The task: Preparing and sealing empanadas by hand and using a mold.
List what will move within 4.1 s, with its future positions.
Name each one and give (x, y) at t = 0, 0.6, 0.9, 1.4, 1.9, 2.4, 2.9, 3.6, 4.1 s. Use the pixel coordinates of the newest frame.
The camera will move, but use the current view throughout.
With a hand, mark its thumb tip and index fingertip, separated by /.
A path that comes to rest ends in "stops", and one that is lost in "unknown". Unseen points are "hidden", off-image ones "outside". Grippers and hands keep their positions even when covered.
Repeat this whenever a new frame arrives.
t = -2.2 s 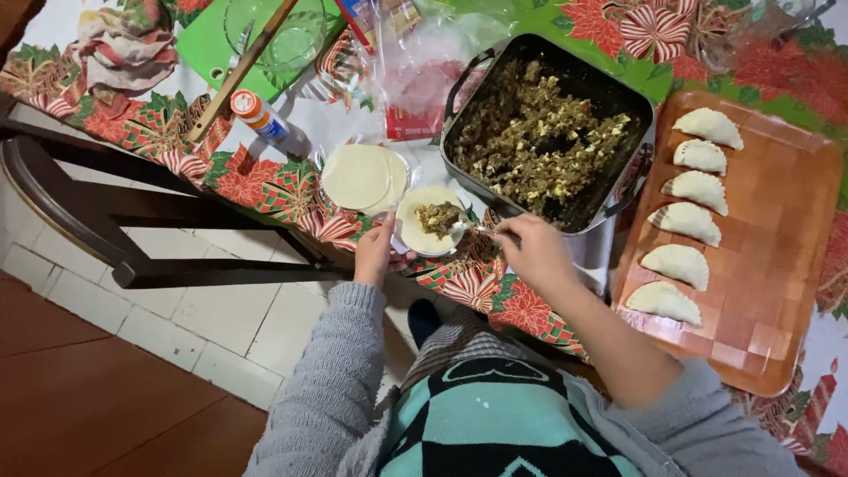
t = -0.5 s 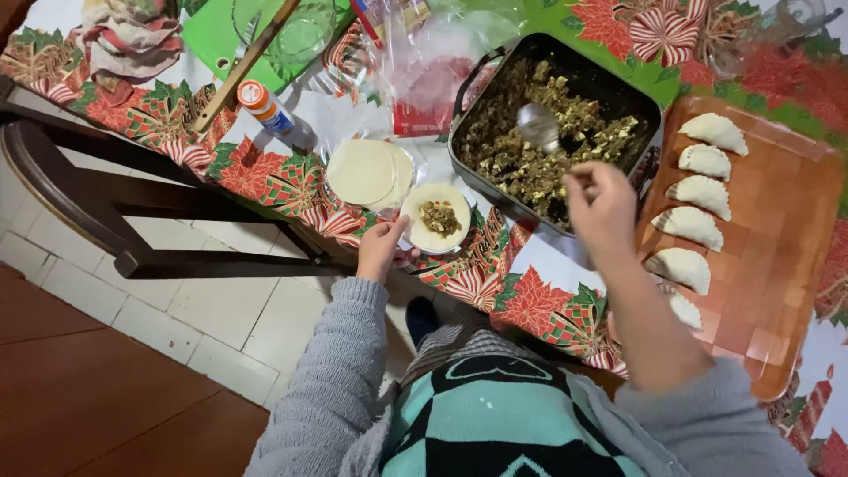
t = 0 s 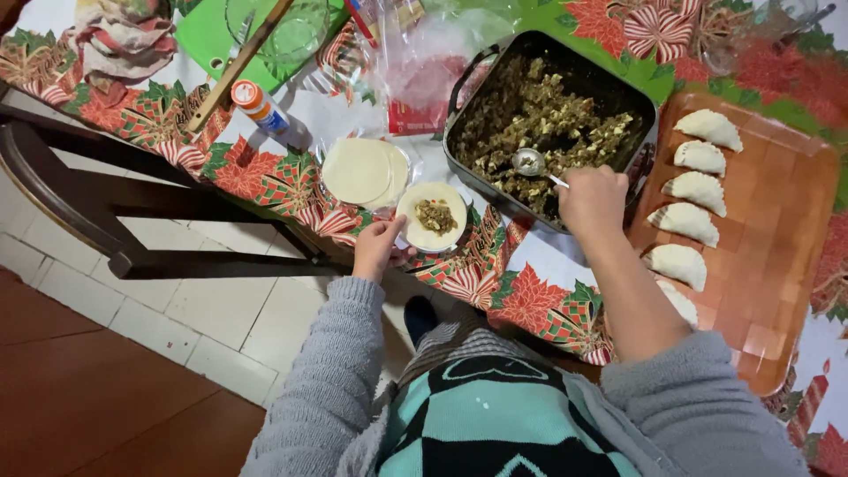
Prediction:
white plastic empanada mold: (431, 221) (432, 223) (434, 223) (437, 220) (439, 218) (445, 220) (447, 215) (484, 222) (524, 229)
empanada dough with filling: (432, 216) (434, 218) (436, 219) (437, 219) (438, 217) (447, 217) (451, 214) (485, 221) hidden
left hand: (401, 218)/(405, 230) (403, 219)/(406, 233) (405, 219)/(408, 234) (405, 218)/(407, 232) (405, 219)/(410, 231) (416, 216)/(421, 227) (434, 215)/(441, 230) (469, 239)/(466, 204) (518, 244)/(511, 210)
right hand: (557, 192)/(569, 192) (464, 235)/(472, 230) (454, 230)/(467, 224) (482, 217)/(482, 205) (479, 208)/(474, 207) (478, 200)/(474, 198) (444, 245)/(465, 204) (461, 255)/(485, 194) (544, 209)/(546, 202)

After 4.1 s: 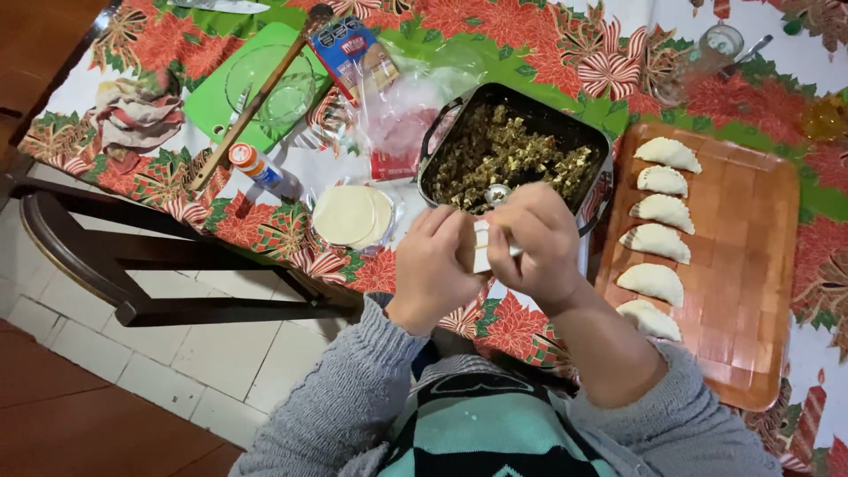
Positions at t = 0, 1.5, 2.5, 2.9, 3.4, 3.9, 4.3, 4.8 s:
white plastic empanada mold: (482, 246) (533, 198) (486, 185) (478, 189) (471, 204) (469, 204) (461, 206) (463, 211)
empanada dough with filling: hidden (509, 186) hidden hidden (464, 207) (440, 208) (441, 212) (470, 230)
left hand: (481, 261)/(470, 231) (492, 221)/(485, 177) (479, 217)/(463, 193) (470, 222)/(455, 199) (431, 214)/(439, 178) (395, 200)/(423, 176) (398, 205)/(421, 185) (437, 237)/(448, 211)
right hand: (495, 226)/(495, 220) (515, 187)/(533, 159) (493, 209)/(491, 210) (487, 212)/(487, 214) (510, 200)/(499, 203) (527, 190)/(513, 191) (520, 197)/(532, 184) (490, 205)/(480, 199)

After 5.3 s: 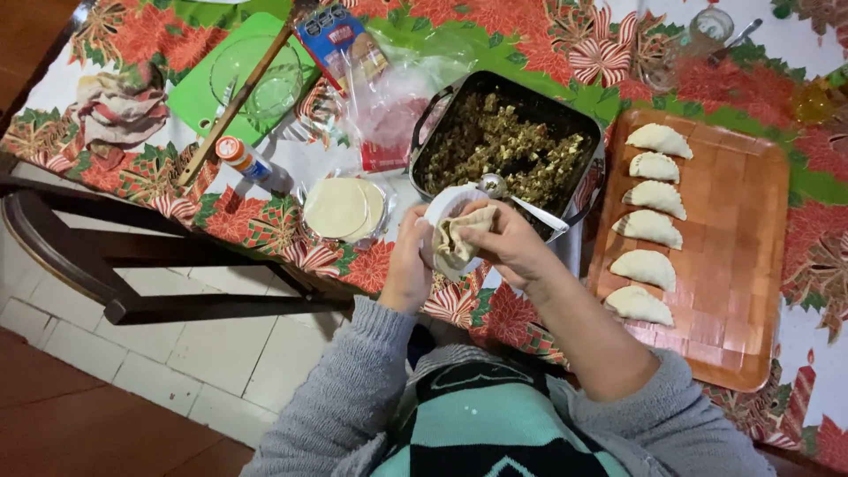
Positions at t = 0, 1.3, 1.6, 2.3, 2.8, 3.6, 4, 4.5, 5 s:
white plastic empanada mold: (445, 216) (408, 243) stops
empanada dough with filling: (462, 236) (485, 196) (465, 208) (450, 218) (452, 221) (444, 220) (443, 218) (444, 219) (449, 224)
left hand: (423, 222)/(437, 210) (485, 269)/(478, 212) (461, 223)/(468, 181) (449, 218)/(462, 197) (461, 224)/(471, 203) (447, 226)/(454, 204) (446, 228)/(451, 206) (449, 233)/(450, 207) (460, 244)/(457, 210)
right hand: (465, 233)/(464, 215) (494, 203)/(512, 170) (485, 218)/(503, 187) (475, 238)/(484, 203) (484, 227)/(487, 219) (491, 218)/(481, 198) (483, 228)/(493, 204) (483, 226)/(486, 216) (480, 225)/(483, 218)

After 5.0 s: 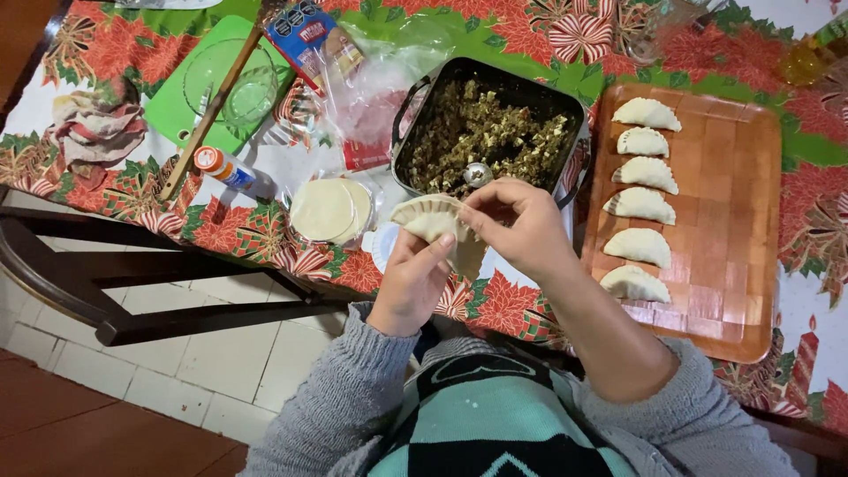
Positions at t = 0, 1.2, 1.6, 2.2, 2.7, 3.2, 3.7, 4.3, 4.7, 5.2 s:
empanada dough with filling: (433, 219) (439, 233) (438, 229) (440, 226) (436, 230) (433, 228) (431, 228) (429, 232) (426, 231) (442, 236)
left hand: (445, 238)/(441, 203) (439, 240)/(443, 211) (437, 238)/(440, 206) (434, 232)/(437, 199) (439, 242)/(440, 201) (435, 240)/(434, 201) (426, 233)/(425, 194) (423, 246)/(423, 199) (424, 249)/(417, 200) (456, 263)/(444, 196)
right hand: (464, 217)/(467, 209) (472, 238)/(472, 221) (469, 233)/(472, 219) (477, 228)/(480, 215) (478, 239)/(480, 223) (473, 231)/(479, 221) (478, 228)/(480, 217) (475, 236)/(475, 217) (472, 235)/(477, 222) (478, 251)/(491, 208)

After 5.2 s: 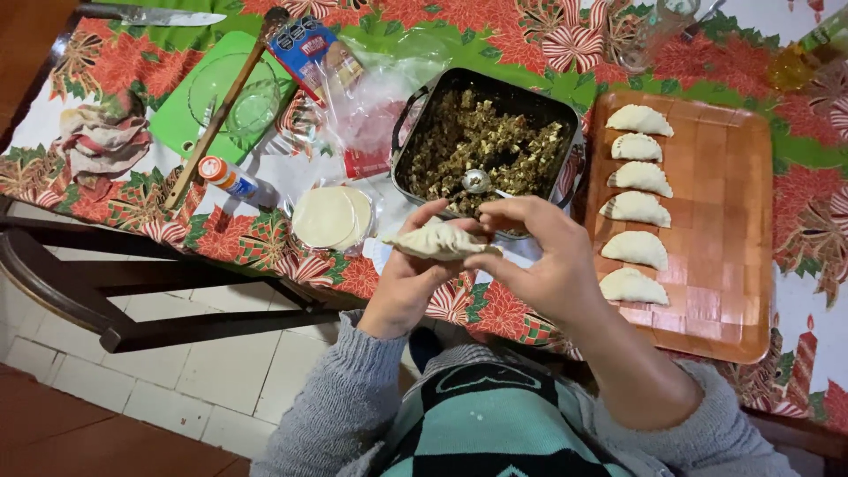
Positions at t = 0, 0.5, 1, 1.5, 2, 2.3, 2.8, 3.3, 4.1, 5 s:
empanada dough with filling: (439, 241) (442, 245) (442, 246) (437, 243) (434, 242) (432, 251) (434, 250) (434, 266) (433, 257) (434, 246)
left hand: (453, 268)/(440, 201) (456, 272)/(454, 216) (460, 267)/(454, 218) (458, 267)/(452, 215) (456, 263)/(448, 217) (459, 266)/(446, 227) (460, 266)/(446, 226) (464, 268)/(458, 233) (469, 268)/(461, 228) (453, 271)/(454, 222)
right hand: (474, 254)/(486, 212) (470, 253)/(472, 235) (465, 258)/(473, 227) (480, 248)/(482, 229) (481, 246)/(484, 232) (482, 251)/(481, 232) (480, 270)/(481, 227) (472, 268)/(478, 238) (476, 251)/(480, 238) (477, 250)/(477, 239)

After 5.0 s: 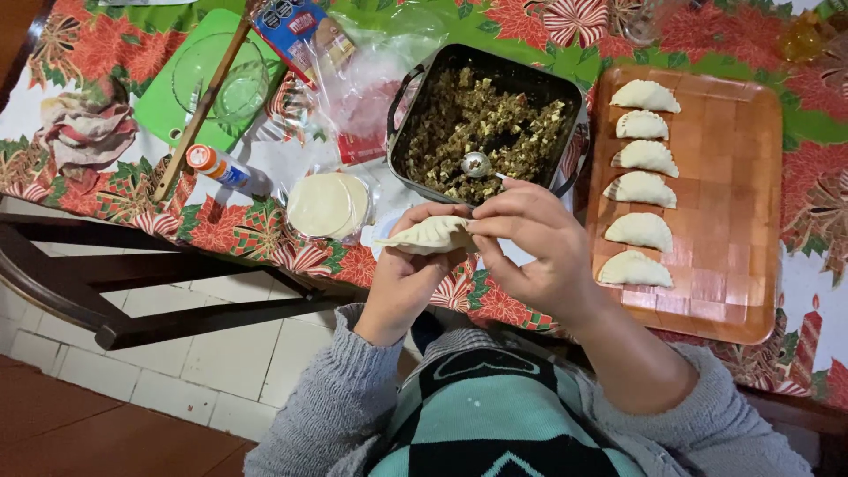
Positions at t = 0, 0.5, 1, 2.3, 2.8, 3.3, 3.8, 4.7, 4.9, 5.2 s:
left hand: (451, 260)/(451, 210) (456, 263)/(461, 218) (462, 264)/(461, 220) (453, 241)/(447, 202) (467, 252)/(458, 213) (454, 245)/(445, 201) (454, 245)/(447, 200) (449, 247)/(439, 200) (454, 248)/(443, 199) (457, 251)/(442, 196)
right hand: (475, 239)/(475, 228) (481, 243)/(485, 225) (486, 241)/(490, 224) (487, 228)/(492, 218) (490, 229)/(490, 221) (500, 228)/(498, 213) (511, 223)/(509, 219) (502, 234)/(500, 215) (505, 225)/(507, 216) (507, 235)/(505, 226)

